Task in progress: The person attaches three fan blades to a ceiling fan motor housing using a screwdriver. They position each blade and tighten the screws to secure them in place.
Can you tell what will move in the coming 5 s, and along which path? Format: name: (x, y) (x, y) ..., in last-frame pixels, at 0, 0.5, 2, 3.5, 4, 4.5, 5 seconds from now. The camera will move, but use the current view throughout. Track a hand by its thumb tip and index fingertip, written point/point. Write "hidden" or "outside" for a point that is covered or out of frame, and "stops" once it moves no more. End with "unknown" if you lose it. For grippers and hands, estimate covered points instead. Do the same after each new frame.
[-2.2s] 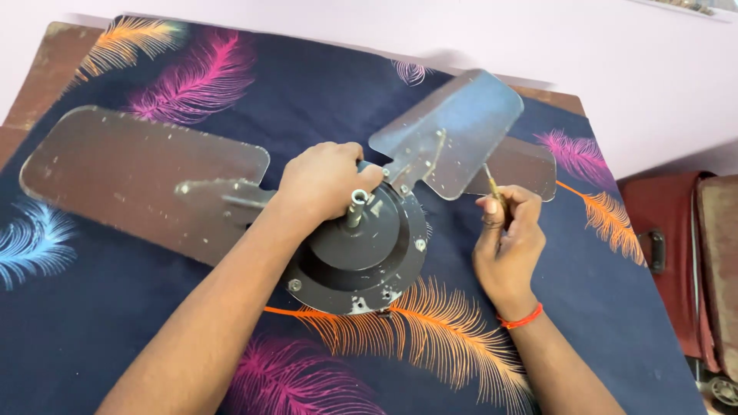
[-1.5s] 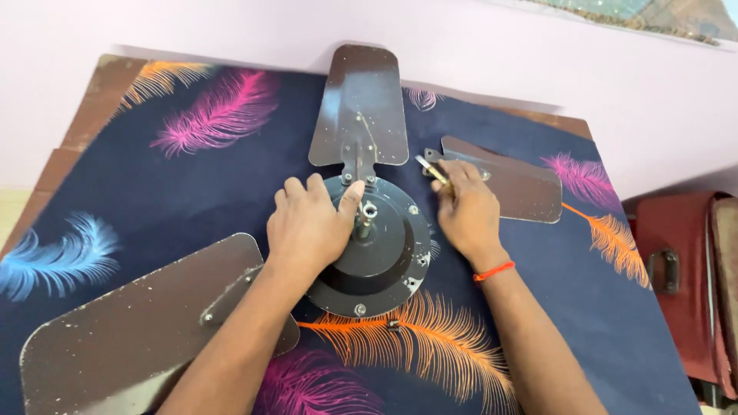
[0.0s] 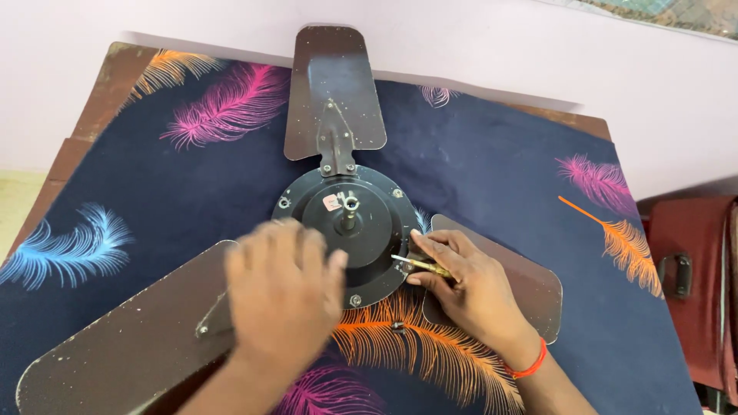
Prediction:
brown metal fan blade: (511, 281) (505, 279) (484, 274) (474, 314) (466, 311) (460, 311) (459, 311)
yellow screwdriver: (428, 266) (427, 267) (424, 326) (439, 239) (443, 242) (426, 252) (421, 246)
small metal screw: (398, 326) (398, 326) hidden hidden (412, 236) hidden hidden
left hand: (336, 264)/(309, 238) (390, 294)/(388, 249) (388, 294)/(388, 247) (394, 296)/(393, 261) stops
right hand: (410, 281)/(412, 230) (406, 287)/(410, 234) (417, 334)/(408, 315) (417, 240)/(418, 230) (430, 239)/(419, 225) (434, 255)/(411, 231) (430, 253)/(406, 232)

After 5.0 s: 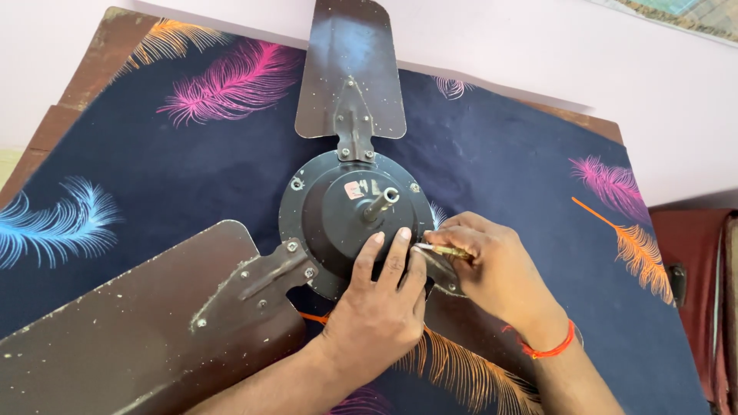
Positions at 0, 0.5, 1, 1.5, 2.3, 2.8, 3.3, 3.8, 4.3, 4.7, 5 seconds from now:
brown metal fan blade: (488, 324) (489, 323) (489, 324) (490, 324) (502, 315) (495, 317) (495, 317) (494, 317) (496, 317) (499, 321) (498, 324)
yellow screwdriver: (446, 250) (450, 248) (455, 247) (457, 245) (504, 196) (483, 227) (485, 226) (479, 230) (469, 218) (480, 222) (476, 219)
right hand: (454, 259)/(431, 235) (449, 253)/(437, 232) (438, 249)/(439, 232) (439, 245)/(440, 230) (523, 209)/(560, 176) (497, 226)/(534, 211) (500, 230)/(536, 218) (487, 233)/(523, 218) (468, 218)/(499, 202) (487, 233)/(521, 214) (481, 228)/(514, 211)

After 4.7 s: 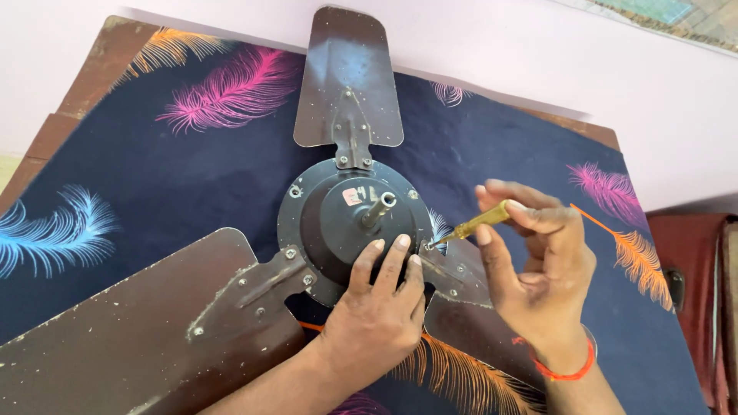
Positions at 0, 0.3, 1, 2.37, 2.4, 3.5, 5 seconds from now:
left hand: (413, 306)/(414, 279) (411, 308)/(413, 279) (410, 308)/(413, 282) (411, 312)/(415, 284) (411, 312)/(414, 284) (413, 309)/(415, 284) (399, 263)/(366, 227)
right hand: (482, 234)/(514, 215) (476, 229)/(508, 213) (465, 234)/(491, 217) (466, 232)/(497, 218) (467, 235)/(495, 218) (462, 225)/(508, 212) (463, 235)/(492, 199)

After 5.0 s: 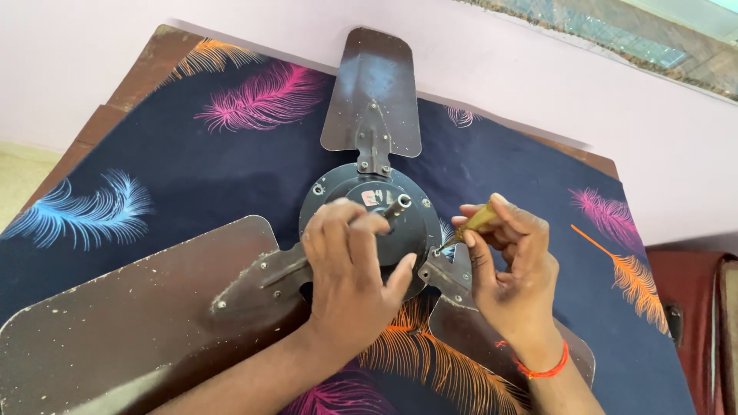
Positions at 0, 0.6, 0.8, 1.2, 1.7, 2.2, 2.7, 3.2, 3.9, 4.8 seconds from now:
yellow screwdriver: (470, 226) (471, 226) (472, 226) (471, 225) (481, 222) (487, 223) (485, 228) (484, 225) (493, 231) (447, 324)
left hand: (408, 255)/(382, 218) (426, 272)/(381, 191) (425, 270)/(382, 191) (425, 271)/(384, 192) (423, 272)/(384, 198) stops
right hand: (469, 233)/(497, 200) (466, 236)/(488, 199) (466, 236)/(489, 200) (467, 239)/(486, 203) (470, 231)/(511, 197) (477, 234)/(522, 198) (480, 238)/(512, 197) (475, 235)/(509, 195) (480, 240)/(519, 199) (432, 342)/(431, 328)

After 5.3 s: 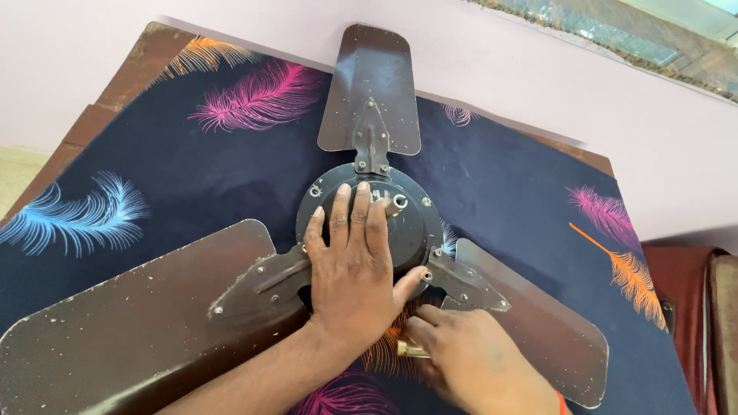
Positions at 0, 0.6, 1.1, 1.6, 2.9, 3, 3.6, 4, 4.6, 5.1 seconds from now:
yellow screwdriver: (411, 349) (457, 284) (460, 278) (455, 279) (454, 279) (454, 279) (461, 281) (456, 276) (462, 279) (455, 282)
right hand: (425, 367)/(418, 341) (447, 286)/(438, 264) (449, 280)/(442, 253) (447, 286)/(438, 256) (465, 294)/(438, 253) (466, 294)/(436, 252) (459, 288)/(438, 259) (459, 285)/(436, 254) (464, 289)/(441, 257) (460, 291)/(441, 259)

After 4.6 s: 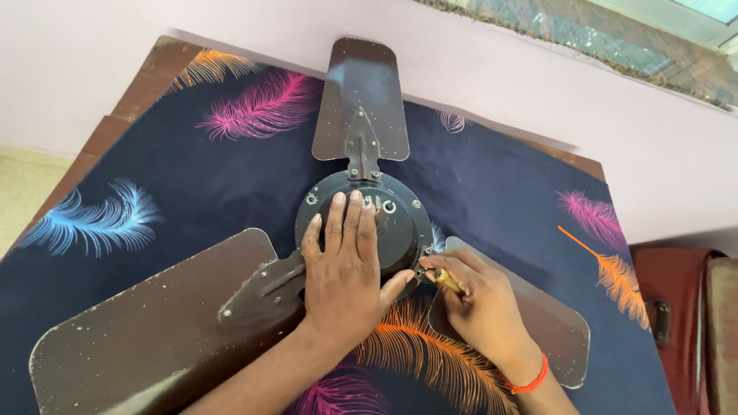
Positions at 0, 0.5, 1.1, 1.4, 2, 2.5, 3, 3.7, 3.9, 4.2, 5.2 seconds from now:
yellow screwdriver: (447, 280) (441, 284) (443, 281) (447, 283) (478, 249) (476, 263) (473, 262) (471, 263) stops
right hand: (449, 290)/(428, 260) (445, 291)/(427, 262) (429, 286)/(432, 262) (429, 283)/(431, 262) (482, 254)/(517, 230) (487, 269)/(517, 252) (480, 270)/(511, 255) (480, 271)/(510, 255) (479, 270)/(512, 256) (470, 277)/(510, 264) (458, 269)/(504, 252)

